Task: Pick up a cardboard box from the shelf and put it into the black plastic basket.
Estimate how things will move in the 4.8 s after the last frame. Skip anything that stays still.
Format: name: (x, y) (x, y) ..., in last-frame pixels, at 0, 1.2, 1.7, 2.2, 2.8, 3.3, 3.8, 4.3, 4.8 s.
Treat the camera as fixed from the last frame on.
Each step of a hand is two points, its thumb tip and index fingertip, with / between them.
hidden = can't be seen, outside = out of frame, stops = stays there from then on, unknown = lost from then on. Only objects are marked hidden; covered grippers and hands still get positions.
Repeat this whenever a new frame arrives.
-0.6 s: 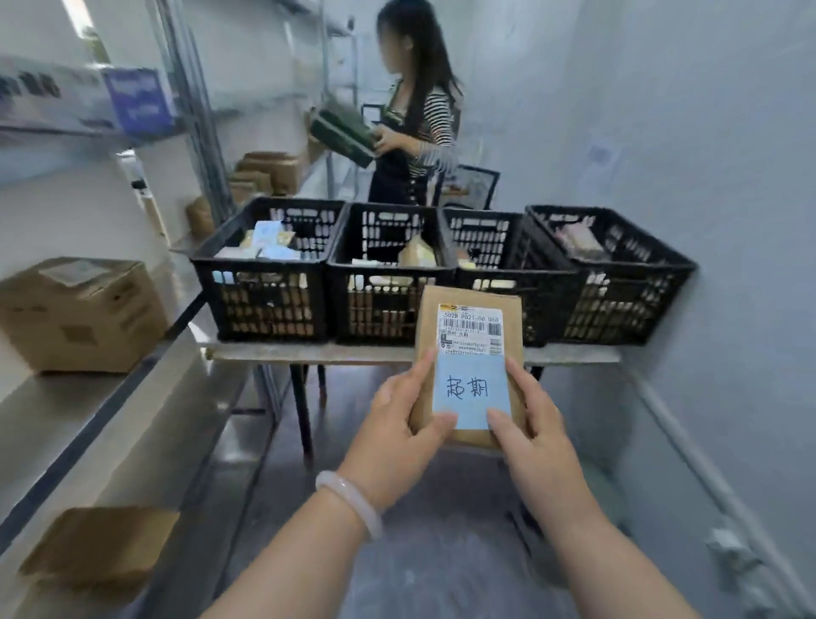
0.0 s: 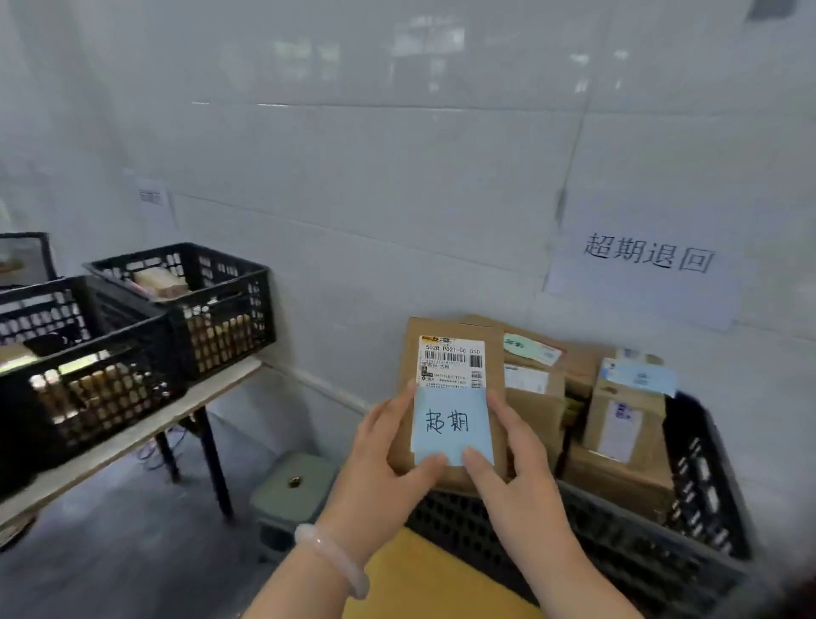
small cardboard box with blue note: (451, 400) (605, 301) (608, 305) hidden hidden hidden hidden hidden hidden
left hand: (441, 456)/(416, 380) (583, 309)/(563, 294) (553, 322)/(532, 294) (258, 463)/(233, 407) outside outside unknown
right hand: (463, 447)/(486, 393) (601, 322)/(615, 299) (572, 320)/(583, 281) (277, 488)/(272, 410) outside outside outside outside outside

